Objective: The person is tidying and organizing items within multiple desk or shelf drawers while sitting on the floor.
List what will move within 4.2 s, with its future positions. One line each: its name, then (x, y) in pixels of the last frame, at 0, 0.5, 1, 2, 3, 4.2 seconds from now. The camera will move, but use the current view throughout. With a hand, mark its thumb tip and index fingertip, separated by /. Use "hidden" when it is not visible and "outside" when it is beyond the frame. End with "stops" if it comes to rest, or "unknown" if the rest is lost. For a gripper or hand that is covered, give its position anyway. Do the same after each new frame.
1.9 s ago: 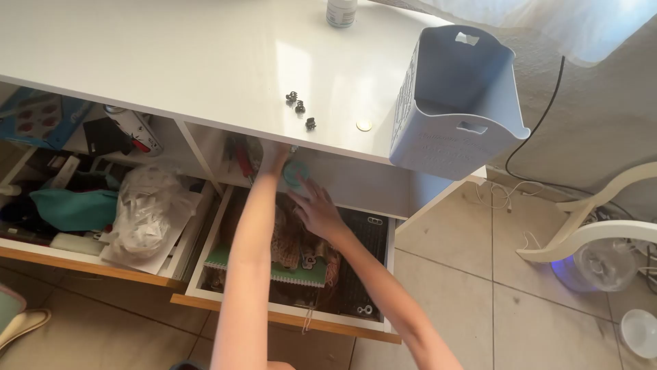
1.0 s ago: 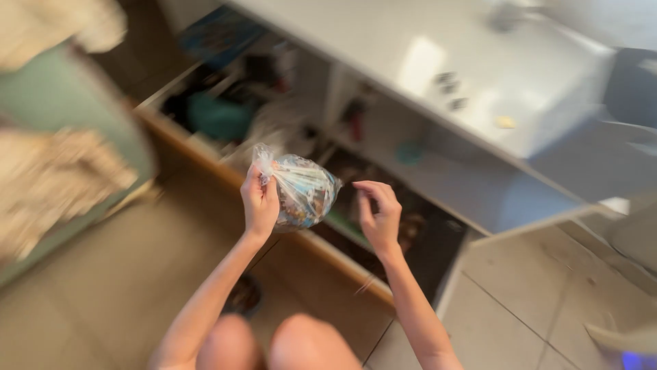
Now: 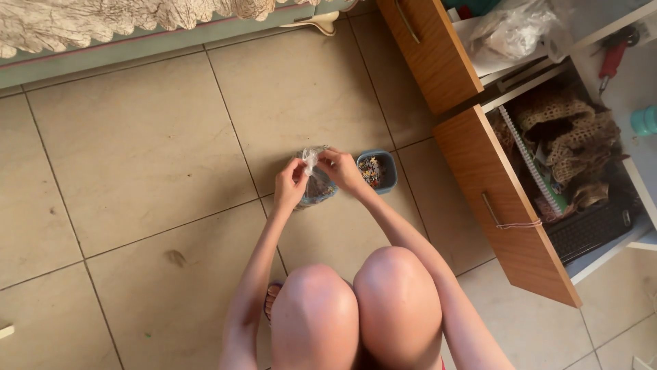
clear plastic bag of colorful small pieces: (313, 181) (310, 164) (309, 170) (314, 188) (315, 188) (309, 189)
left hand: (307, 168)/(306, 164) (306, 166)/(304, 158) (305, 158)/(304, 157) (318, 174)/(318, 173) (318, 178)/(316, 178) (314, 178)/(315, 177)

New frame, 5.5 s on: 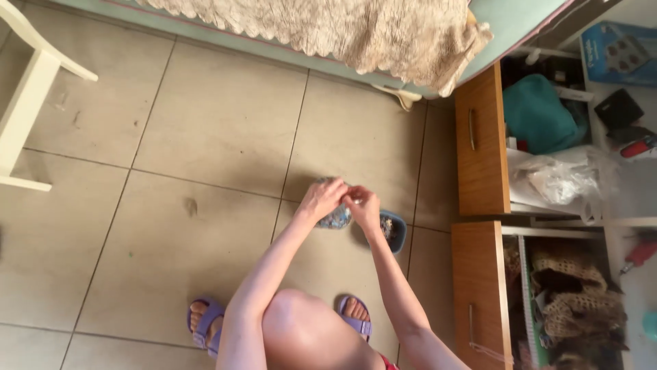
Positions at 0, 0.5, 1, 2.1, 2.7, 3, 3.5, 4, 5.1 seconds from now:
small blue square container: (389, 231) (389, 231) (389, 231) (389, 231) (389, 231) (389, 231) (389, 231) (389, 231) (374, 230)
pile of small multicolored pieces: (387, 227) (387, 227) (387, 227) (387, 227) (387, 227) (387, 227) (387, 227) hidden (372, 226)
left hand: (340, 191)/(342, 188) (335, 196)/(335, 194) (331, 182)/(335, 180) (345, 194)/(341, 192) (339, 190)/(333, 190) (331, 193)/(330, 193) (308, 189)/(310, 188) (313, 175)/(308, 162) (316, 226)/(318, 182)
right hand: (347, 195)/(346, 192) (340, 194)/(338, 192) (338, 203)/(337, 189) (346, 193)/(346, 186) (368, 188)/(361, 188) (346, 189)/(357, 187) (375, 204)/(381, 202) (353, 218)/(350, 206) (377, 242)/(389, 238)

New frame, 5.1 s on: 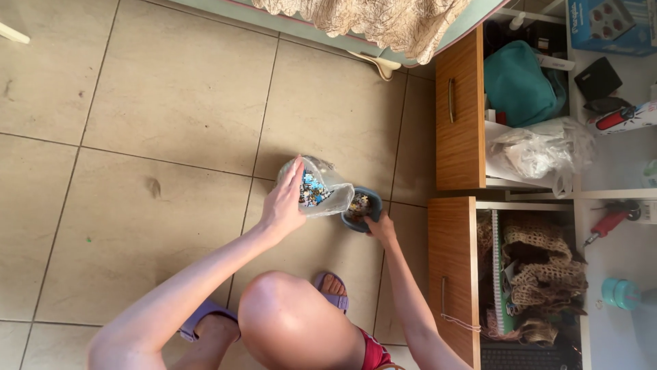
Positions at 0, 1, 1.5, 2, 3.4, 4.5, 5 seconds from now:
clear plastic bag of colorful small pieces: (314, 189) (325, 179) (323, 161) (309, 185) (311, 183) (302, 191) (321, 203)
small blue square container: (361, 209) (334, 206) (326, 168) (352, 170) (380, 207) stops
pile of small multicolored pieces: (359, 205) (328, 213) hidden hidden hidden hidden hidden
left hand: (299, 208)/(298, 161) (297, 213)/(309, 169) (314, 200)/(313, 156) (301, 198)/(291, 154) (330, 211)/(296, 166) (327, 183)/(319, 166) (325, 167)/(322, 186)
right hand: (366, 219)/(378, 215) (357, 194)/(367, 207) (327, 172)/(323, 145) (373, 182)/(378, 148) (313, 176)/(309, 166) (291, 155)/(292, 150) (330, 120)/(325, 123)

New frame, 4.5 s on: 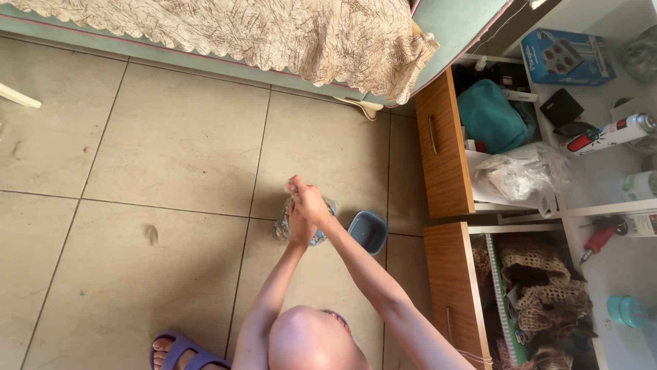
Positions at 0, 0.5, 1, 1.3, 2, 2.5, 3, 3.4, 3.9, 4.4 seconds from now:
clear plastic bag of colorful small pieces: (302, 219) (322, 225) (363, 218) (315, 200) (300, 207) (302, 206) (304, 211) (302, 225) (324, 224) (335, 193)
left hand: (324, 211)/(316, 196) (323, 192)/(322, 209) (322, 186)/(334, 190) (308, 198)/(316, 195) (311, 209)/(310, 206) (326, 228)/(318, 211) (317, 222)/(316, 211) (317, 221)/(312, 219) (334, 200)/(325, 206) (334, 197)/(332, 190)
right hand: (291, 186)/(292, 181) (325, 151)/(321, 155) (330, 209)/(325, 207) (319, 222)/(312, 219) (311, 217)/(310, 219) (317, 202)/(317, 193) (314, 210)/(310, 202) (310, 231)/(307, 223) (364, 261)/(363, 261) (380, 256)/(380, 261)

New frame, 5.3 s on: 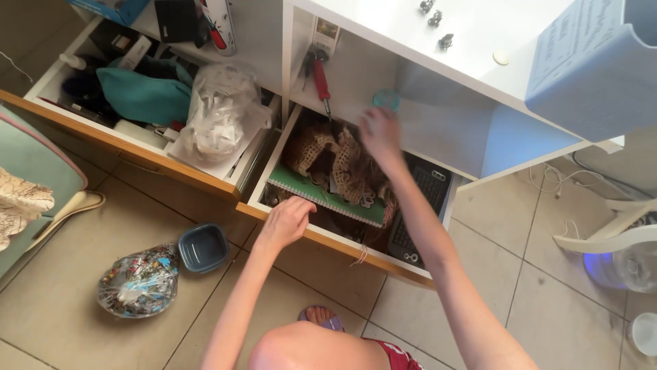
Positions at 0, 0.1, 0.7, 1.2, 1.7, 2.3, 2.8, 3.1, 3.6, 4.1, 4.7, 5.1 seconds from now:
dark blue and silver pen: hidden hidden hidden hidden (359, 191) (362, 185) (356, 180) (322, 166) (340, 194) (346, 191) (309, 174) (337, 188)
thin pink pen: hidden hidden hidden hidden (365, 115) (365, 115) (365, 115) (365, 115) (365, 115) (365, 115) (372, 129) (364, 172)
left hand: (306, 213)/(311, 211) (312, 209)/(317, 206) (357, 171)/(322, 118) (329, 154)/(310, 133) (320, 151)/(324, 142) (334, 167)/(333, 165) (349, 165)/(362, 178) (330, 170)/(333, 173) (348, 192)/(352, 192) (358, 194)/(363, 193) (322, 173)/(328, 173) (347, 190)/(357, 192)
right hand: (361, 119)/(366, 114) (379, 136)/(382, 129) (382, 192)/(385, 175) (353, 164)/(387, 143) (368, 174)/(389, 156) (365, 193)/(366, 198) (364, 186)/(358, 195) (364, 199)/(367, 204) (394, 212)/(393, 226) (364, 219)/(366, 210) (358, 150)/(358, 145) (361, 220)/(354, 206)

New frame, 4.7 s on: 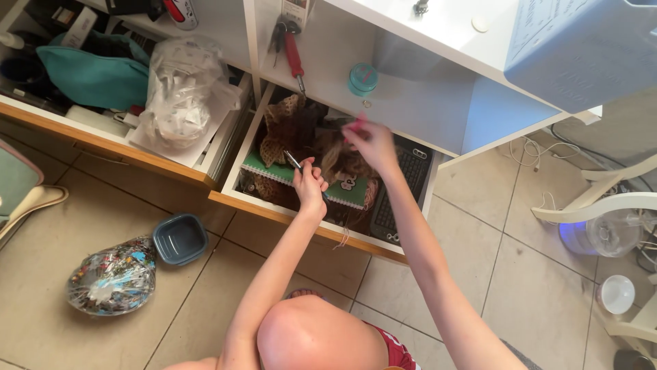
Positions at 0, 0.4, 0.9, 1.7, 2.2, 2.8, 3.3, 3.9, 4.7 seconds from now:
brown and beige crocheted piece: (313, 139) (313, 139) (325, 141) (323, 136) (319, 125) hidden hidden hidden hidden
dark blue and silver pen: (295, 162) (325, 175) (261, 131) (284, 131) (296, 134) (240, 135) (267, 152) (248, 129) (263, 128)
thin pink pen: (359, 125) (353, 177) (273, 128) hidden hidden hidden hidden (239, 139) (255, 149)
left hand: (309, 161)/(315, 160) (336, 177)/(347, 178) (277, 136)/(263, 126) (305, 150)/(302, 147) (323, 142)/(314, 120) (268, 118)/(269, 112) (275, 153)/(274, 157) (258, 140)/(258, 145) (264, 136)/(265, 139)
right hand: (345, 136)/(344, 129) (352, 209)/(345, 196) (378, 165)/(380, 145) (342, 154)/(348, 135) (310, 173)/(342, 111) outside unknown

